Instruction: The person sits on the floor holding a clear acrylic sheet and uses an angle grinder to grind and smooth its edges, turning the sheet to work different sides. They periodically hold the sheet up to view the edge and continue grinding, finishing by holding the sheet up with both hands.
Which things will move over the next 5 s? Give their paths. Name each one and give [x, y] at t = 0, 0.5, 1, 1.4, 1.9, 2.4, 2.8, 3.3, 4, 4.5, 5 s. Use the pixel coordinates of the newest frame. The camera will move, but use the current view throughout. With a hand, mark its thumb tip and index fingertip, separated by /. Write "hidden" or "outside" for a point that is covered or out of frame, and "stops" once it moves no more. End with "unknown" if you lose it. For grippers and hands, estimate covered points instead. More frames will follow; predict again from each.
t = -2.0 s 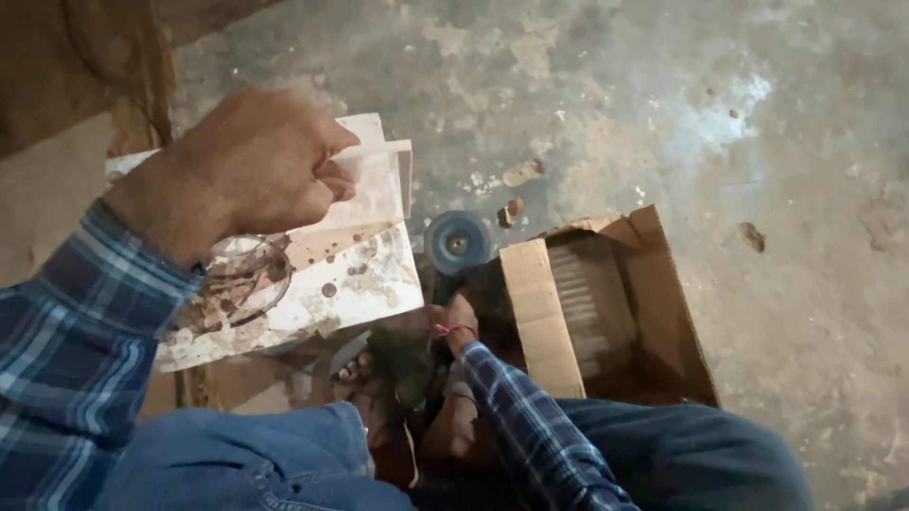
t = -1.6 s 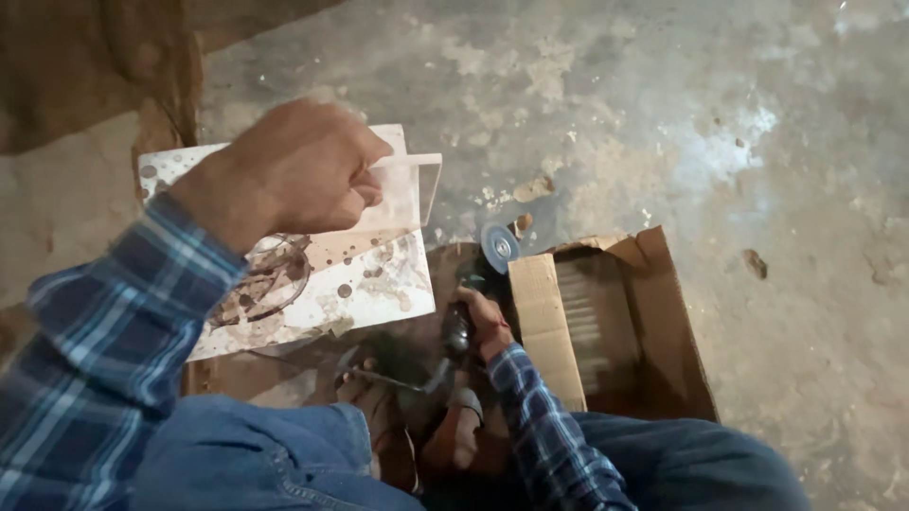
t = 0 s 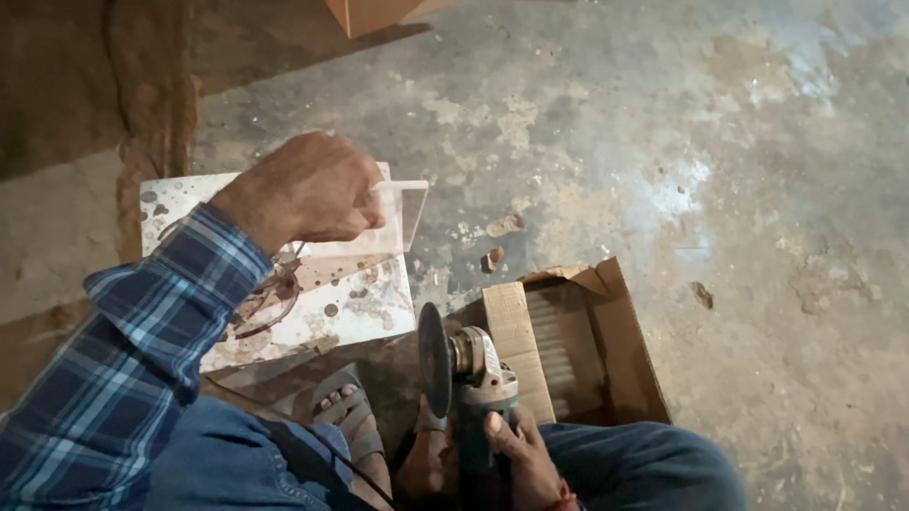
angle grinder: [484, 405] [497, 340] [497, 273] [489, 273] [487, 270] [479, 274] [469, 282] [460, 289] [455, 290] [461, 280] [470, 269]
left hand: [371, 226]/[366, 215] [377, 228]/[369, 220] [371, 219]/[370, 216] [368, 219]/[362, 211] [367, 209]/[350, 204] [361, 217]/[361, 208] [365, 212]/[337, 211] [361, 206]/[341, 208] [368, 206]/[347, 202] [366, 206]/[353, 197] [368, 209]/[355, 200]
right hand: [489, 412]/[464, 397] [509, 330]/[478, 333] [510, 247]/[479, 262] [506, 251]/[471, 268] [498, 252]/[468, 265] [485, 253]/[462, 269] [471, 259]/[452, 279] [461, 265]/[446, 288] [453, 269]/[441, 291] [459, 258]/[444, 285] [471, 245]/[453, 262]

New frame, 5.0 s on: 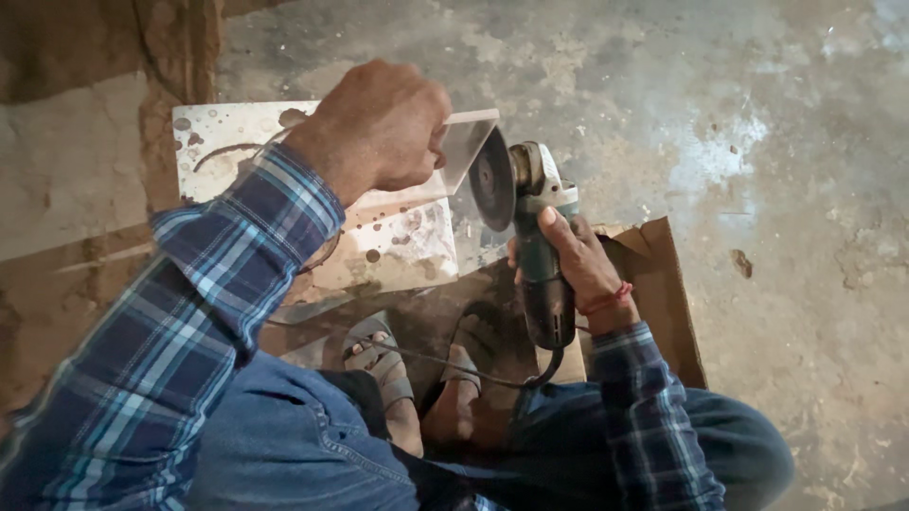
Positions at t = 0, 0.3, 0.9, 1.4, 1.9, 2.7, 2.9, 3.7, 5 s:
angle grinder: [540, 234] [549, 227] [565, 217] [554, 225] [541, 238] [525, 247] [521, 252] [516, 257] [535, 246]
left hand: [432, 164]/[417, 154] [426, 164]/[426, 151] [433, 156]/[420, 134] [430, 162]/[419, 139] [431, 165]/[417, 151] stops
right hand: [545, 209]/[518, 225] [564, 208]/[527, 216] [589, 200]/[540, 207] [568, 207]/[533, 214] [549, 217]/[525, 218] [526, 229]/[505, 250] [519, 237]/[504, 251] [520, 240]/[513, 252] [534, 228]/[517, 240]

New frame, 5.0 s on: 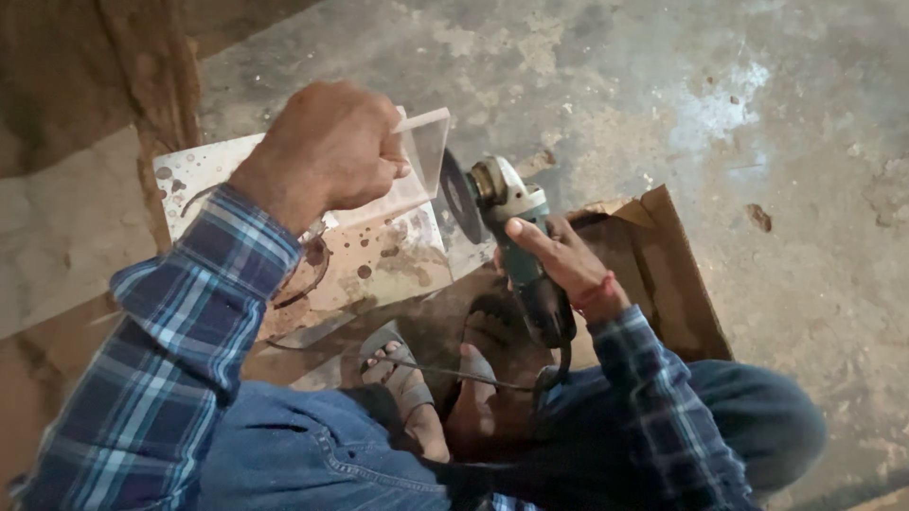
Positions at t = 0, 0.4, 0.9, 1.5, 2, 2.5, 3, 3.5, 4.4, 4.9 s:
angle grinder: [518, 240] [493, 253] [473, 247] [476, 254] [474, 244] [488, 253] [489, 262] stops
clear acrylic sheet: [393, 168] [389, 171] [416, 203] [419, 204] [418, 206] [397, 199] [424, 153] [475, 169] [456, 199] [475, 200]
left hand: [386, 172]/[385, 159] [389, 166]/[377, 157] [402, 229]/[400, 212] [409, 242]/[416, 212] [417, 220]/[410, 220] [403, 204]/[391, 211] [382, 179]/[389, 152] [405, 199]/[416, 162] [395, 192]/[392, 82] [380, 158]/[367, 117]
right hand: [511, 223]/[500, 236] [479, 236]/[486, 261] [470, 235]/[457, 251] [485, 230]/[463, 253] [472, 266]/[469, 276] [481, 277]/[498, 280] [494, 221]/[520, 146] [550, 193]/[570, 165] [546, 217]/[547, 197] [555, 212]/[545, 183]

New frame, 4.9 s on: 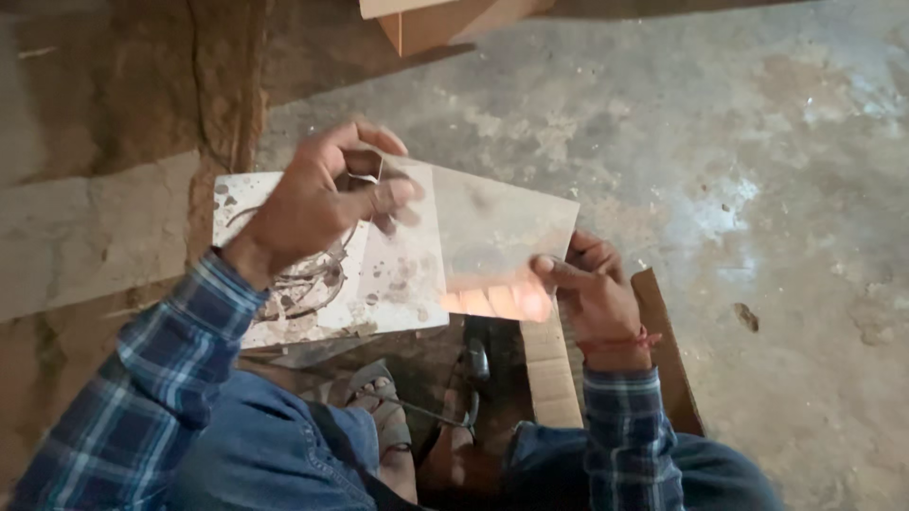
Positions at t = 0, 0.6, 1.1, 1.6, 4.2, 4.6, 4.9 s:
clear acrylic sheet: [473, 238] [554, 195] [551, 198] [554, 194] [553, 207] stops
clear acrylic sheet: hidden hidden hidden hidden hidden [607, 353] [598, 270]
left hand: [404, 190]/[399, 160] [394, 221]/[393, 182] [400, 250]/[408, 213] [383, 251]/[383, 223] unknown
right hand: [538, 261]/[533, 237] [579, 208]/[581, 208] [571, 214]/[574, 215] [574, 211]/[573, 210] [577, 369]/[612, 337] [607, 370]/[619, 337] [597, 313]/[607, 244]

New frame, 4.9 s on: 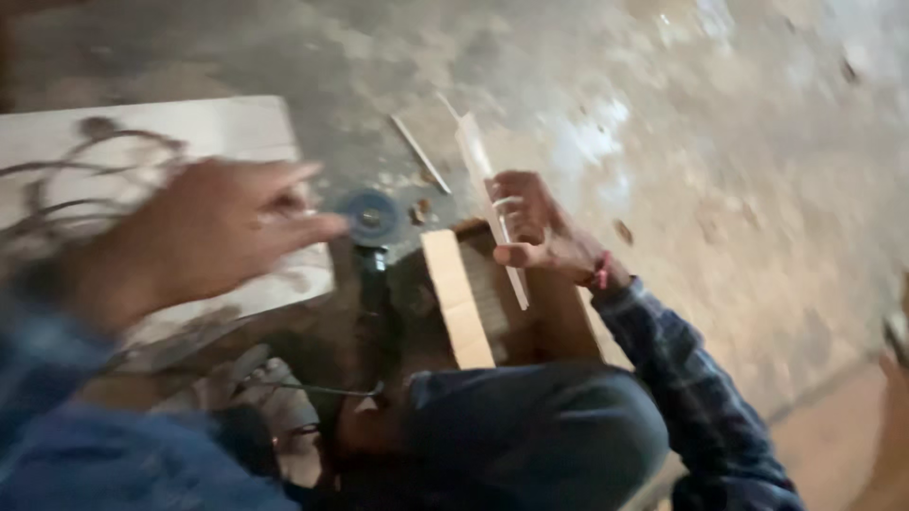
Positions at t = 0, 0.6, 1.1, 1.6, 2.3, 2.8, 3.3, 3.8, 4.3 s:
clear acrylic sheet: [491, 210] [274, 127] [245, 146] [256, 152] [241, 150] [238, 153] [239, 155] [231, 157] [230, 159]
left hand: [333, 232]/[313, 175] [223, 118]/[210, 96] [175, 152]/[153, 113] [211, 165]/[172, 190] [194, 147]/[164, 78] [158, 145]/[216, 93] [171, 149]/[217, 100] [195, 157]/[173, 137] [188, 166]/[154, 148]
right hand: [495, 258]/[498, 180] [257, 180]/[337, 85] [298, 172]/[315, 125] [305, 176]/[314, 136] [301, 170]/[302, 143] [306, 171]/[304, 150] [300, 175]/[300, 163] [292, 175]/[295, 162] [297, 175]/[293, 162]

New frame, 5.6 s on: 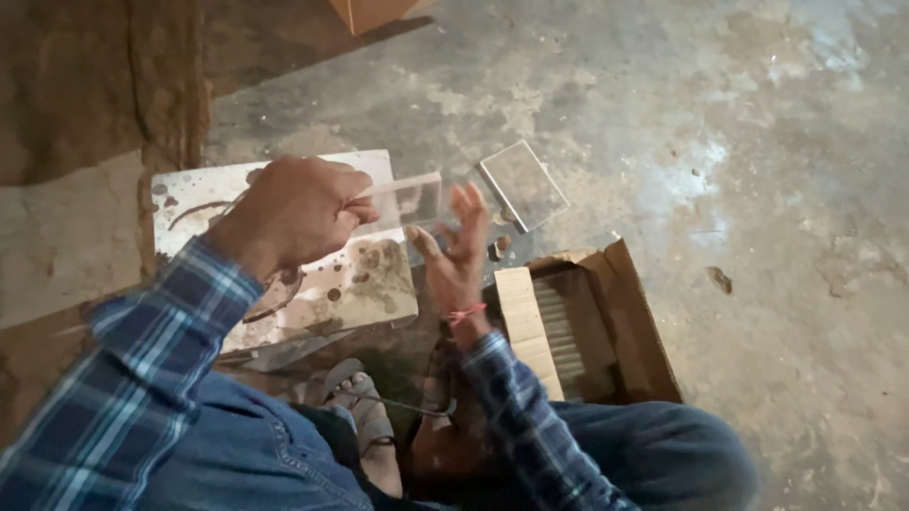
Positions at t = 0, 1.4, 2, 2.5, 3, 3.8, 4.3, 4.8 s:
clear acrylic sheet: [384, 214] [348, 219] [367, 222] [383, 219] [385, 224] hidden hidden hidden
left hand: [368, 214]/[349, 212] [246, 238]/[250, 228] [338, 217]/[337, 186] [368, 222]/[364, 202] [380, 229]/[367, 218] [399, 196]/[398, 184] [366, 204]/[375, 190] [384, 195]/[385, 183]
right hand: [414, 230]/[456, 185] [405, 223]/[409, 215] [418, 218]/[417, 211] [424, 223]/[417, 219] [451, 228]/[449, 209] unknown

